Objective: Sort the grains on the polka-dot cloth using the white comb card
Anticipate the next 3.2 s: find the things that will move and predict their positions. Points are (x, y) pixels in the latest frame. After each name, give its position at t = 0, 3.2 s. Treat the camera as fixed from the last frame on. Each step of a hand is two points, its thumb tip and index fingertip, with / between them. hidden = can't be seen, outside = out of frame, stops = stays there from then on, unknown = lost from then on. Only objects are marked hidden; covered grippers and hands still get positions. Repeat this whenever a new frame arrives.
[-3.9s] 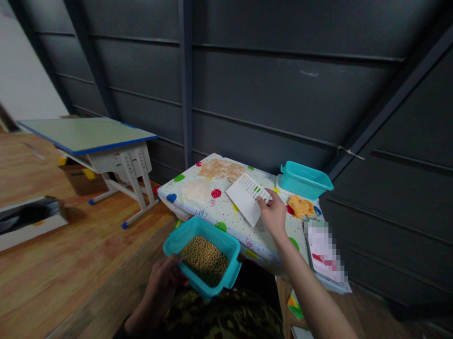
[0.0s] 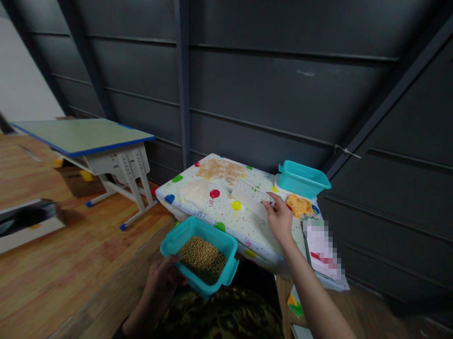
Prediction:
white comb card: (251, 201) (239, 206)
right hand: (263, 197)/(263, 195) (253, 205)/(252, 199)

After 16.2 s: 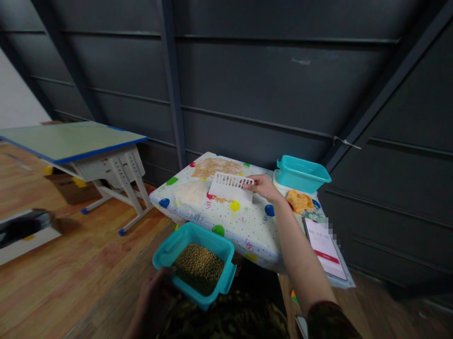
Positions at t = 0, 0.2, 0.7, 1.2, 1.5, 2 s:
white comb card: (231, 188) (232, 190) (232, 197) (232, 205) (232, 207) (231, 211)
right hand: (240, 188)/(243, 188) (240, 191)/(243, 192) (243, 200)/(239, 199) (245, 209)/(235, 206) (247, 213)/(235, 210) (249, 216)/(235, 213)

